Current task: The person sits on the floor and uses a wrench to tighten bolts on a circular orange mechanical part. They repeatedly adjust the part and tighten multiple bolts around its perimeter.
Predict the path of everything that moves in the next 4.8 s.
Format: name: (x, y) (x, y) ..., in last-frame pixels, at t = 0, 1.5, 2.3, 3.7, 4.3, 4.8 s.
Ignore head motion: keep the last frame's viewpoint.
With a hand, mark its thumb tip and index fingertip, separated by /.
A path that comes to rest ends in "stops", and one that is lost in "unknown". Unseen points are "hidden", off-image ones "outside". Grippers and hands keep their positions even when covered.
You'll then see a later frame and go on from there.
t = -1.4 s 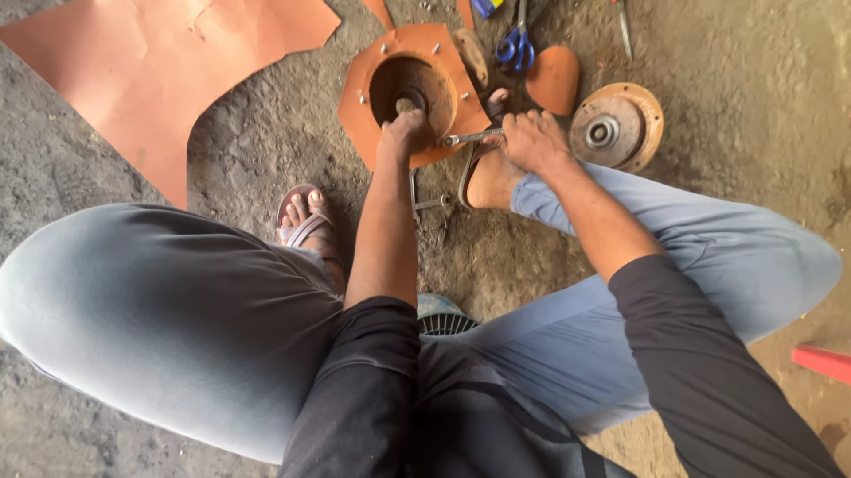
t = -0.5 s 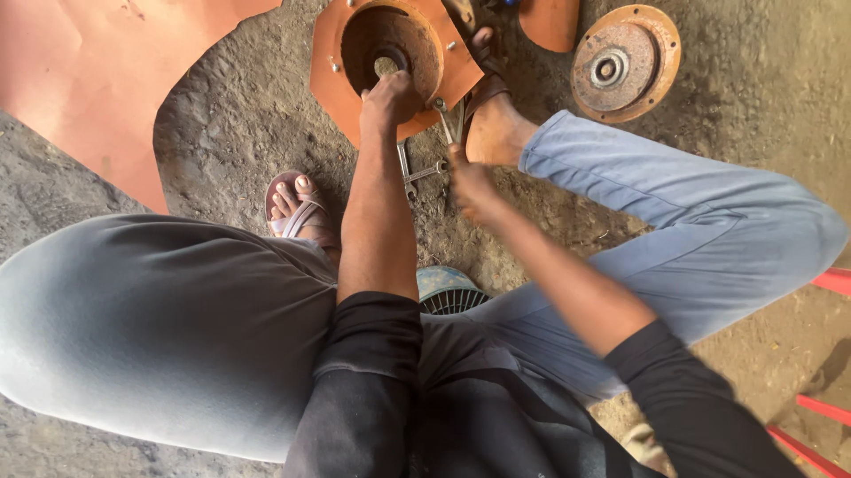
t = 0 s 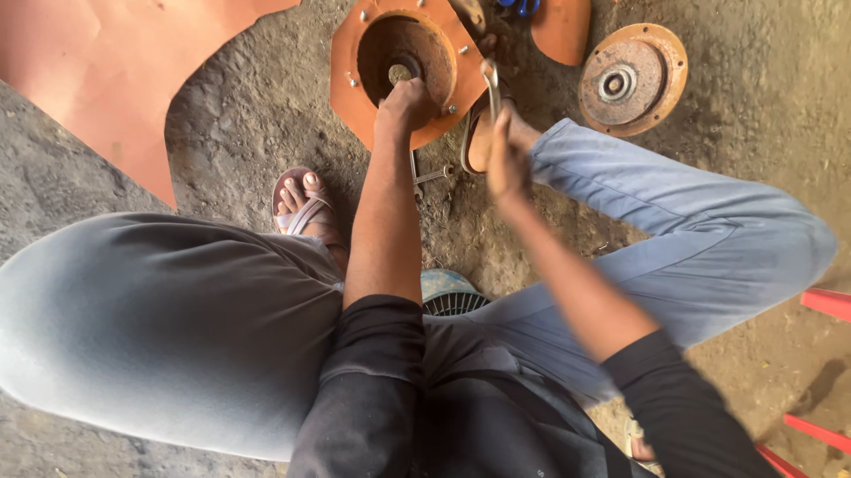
long ring wrench: (496, 112) (483, 71) (479, 129) (575, 74) (560, 29) (534, 79)
small steel spanner: (432, 177) (432, 177) (432, 177) hidden (454, 137) (443, 129)
left hand: (442, 102)/(427, 94) (443, 107)/(417, 114) (442, 110)/(420, 106) (450, 178)/(442, 164) (468, 124)/(464, 110) (443, 111)/(439, 105)
right hand: (504, 114)/(497, 159) (472, 68)/(500, 43) (483, 137)/(508, 164) (561, 47)/(548, 89) (540, 11)/(538, 49) (509, 67)/(522, 105)

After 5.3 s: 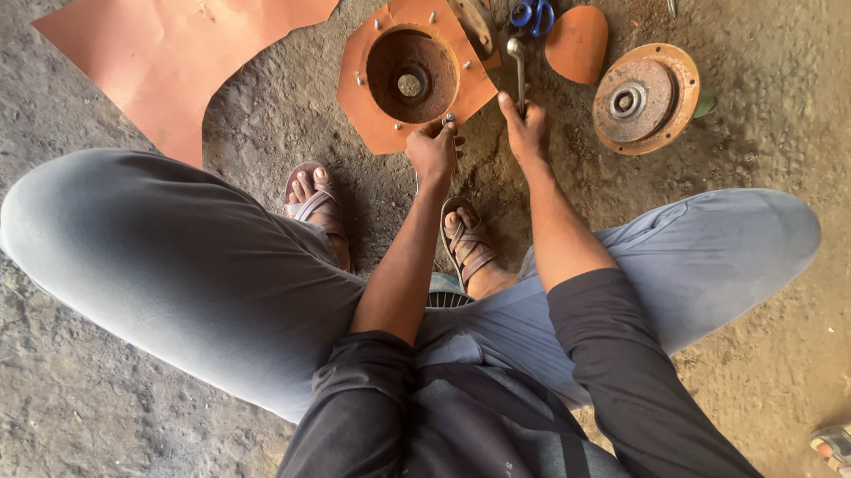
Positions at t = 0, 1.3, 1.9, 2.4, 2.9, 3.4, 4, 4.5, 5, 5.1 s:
long ring wrench: (521, 90) (492, 130) (471, 161) (473, 154) (475, 153) (481, 154) (482, 152) (479, 157) (486, 149) (489, 146)
left hand: (452, 114)/(452, 115) (452, 115)/(442, 102) (450, 113)/(439, 100) (451, 116)/(445, 104) (455, 115)/(456, 114) (471, 122)/(470, 144) (454, 123)/(463, 133) (458, 120)/(471, 134) (461, 112)/(480, 118) (461, 113)/(479, 122)
right hand: (497, 79)/(512, 114) (486, 132)/(507, 160) (471, 154)/(472, 184) (472, 151)/(484, 187) (472, 148)/(482, 182) (466, 164)/(484, 181) (475, 168)/(489, 180) (479, 178)/(476, 181) (484, 175)/(478, 171) (486, 175)/(479, 169)

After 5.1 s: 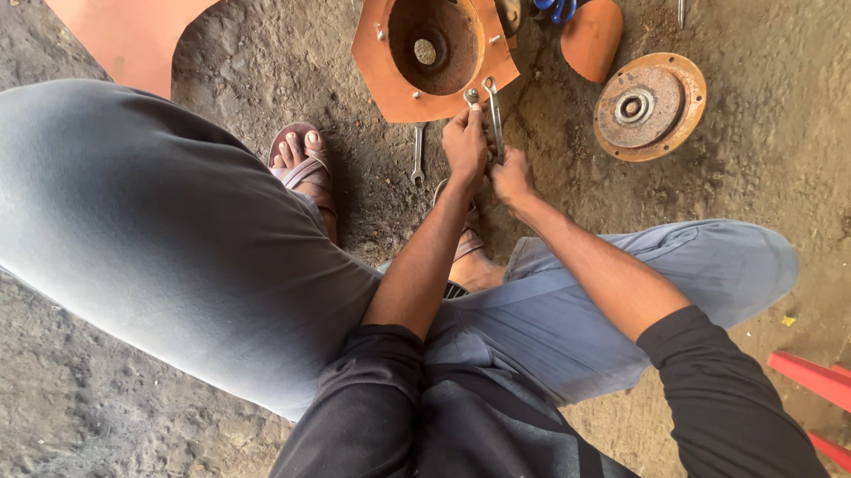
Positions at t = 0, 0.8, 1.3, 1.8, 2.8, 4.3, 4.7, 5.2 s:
orange round housing with gasket and bolts: (433, 44) (433, 44) (433, 44) (433, 44) (433, 45) (424, 29) stops
long ring wrench: (499, 133) (486, 141) (495, 139) (500, 139) (537, 127) stops
small steel spanner: (472, 110) (467, 115) (477, 110) (480, 110) (465, 157) stops
left hand: (476, 94)/(491, 106) (470, 94)/(482, 113) (480, 93)/(482, 124) (481, 91)/(472, 131) (428, 85)/(432, 97) (433, 55)/(433, 69) (403, 45)/(430, 58) (406, 45)/(421, 70)
right hand: (487, 162)/(480, 155) (477, 167)/(478, 166) (481, 171)/(490, 164) (491, 164)/(494, 161) (493, 67)/(508, 65) (433, 87)/(442, 70) (441, 83)/(434, 64) (459, 77)/(431, 67)

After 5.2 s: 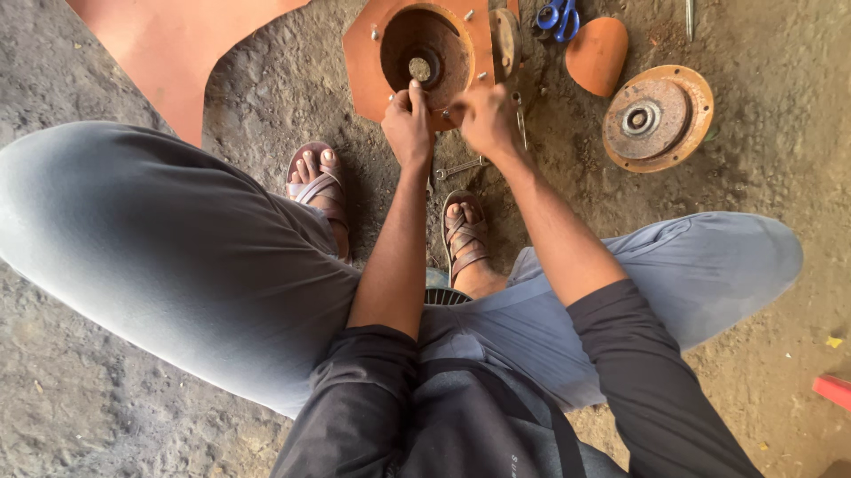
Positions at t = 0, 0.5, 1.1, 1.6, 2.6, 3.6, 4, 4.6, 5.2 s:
worn brownish block: (504, 42) (504, 42) (504, 42) (504, 42) (512, 28) (517, 73) (520, 107) stops
left hand: (411, 68)/(427, 91) (415, 72)/(422, 84) (415, 73)/(424, 86) (415, 74)/(421, 87) (400, 61)/(420, 94) (413, 71)/(439, 61) (410, 51)/(428, 73) (420, 76)/(411, 88) (421, 73)/(416, 81)
right hand: (461, 95)/(435, 87) (460, 106)/(440, 92) (453, 105)/(439, 88) (435, 109)/(440, 92) (478, 8)/outside (442, 114)/(446, 99) (459, 88)/(461, 79) (454, 114)/(458, 101) (443, 116)/(458, 86)

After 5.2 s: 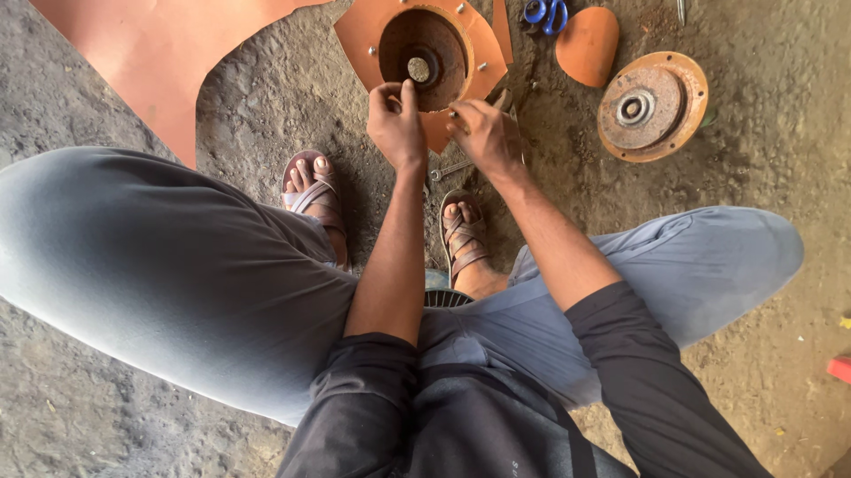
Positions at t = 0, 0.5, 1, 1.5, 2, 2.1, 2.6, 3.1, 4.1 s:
left hand: (409, 75)/(405, 83) (454, 116)/(449, 102) (451, 119)/(450, 102) (452, 121)/(450, 103) (445, 58)/(444, 59) (440, 42)/(452, 42) (430, 56)/(449, 47) (462, 115)/(455, 103) (452, 112)/(452, 100)
right hand: (433, 118)/(447, 87) (442, 110)/(454, 106) (471, 116)/(463, 86) (474, 106)/(457, 84) (451, 90)/(450, 80) (447, 84)/(447, 73) (456, 84)/(457, 81) (449, 104)/(445, 94) (447, 111)/(449, 98)

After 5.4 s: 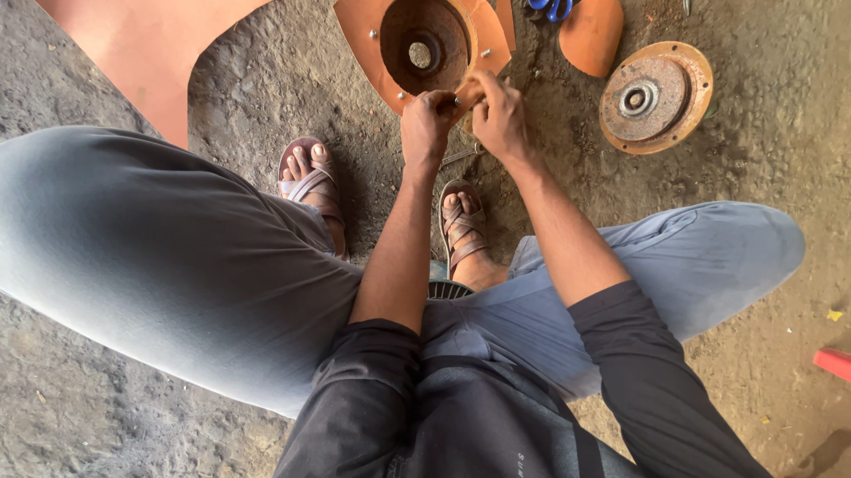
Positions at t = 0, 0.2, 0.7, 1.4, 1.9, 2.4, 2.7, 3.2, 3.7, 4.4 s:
long ring wrench: hidden (520, 135) (517, 126) (510, 141) (509, 142) (509, 136) (509, 136) (547, 94) (464, 153) (452, 162)
small steel spanner: (460, 155) (460, 155) hidden hidden hidden (447, 123) (449, 117) (447, 112) stops
left hand: (456, 101)/(455, 90) (461, 109)/(458, 104) (470, 166)/(467, 158) (482, 173)/(475, 156) (483, 119)/(479, 107) (448, 119)/(444, 117) (448, 110)/(445, 104) (452, 103)/(454, 96) (453, 103)/(457, 90) (454, 103)/(456, 88)
right hand: (483, 79)/(473, 68) (522, 80)/(521, 70) (506, 139)/(524, 140) (503, 142)/(516, 139) (492, 138)/(512, 135) (494, 142)/(514, 135) (497, 144)/(513, 134) (543, 101)/(539, 99) (467, 151)/(456, 180) (455, 156)/(440, 180)

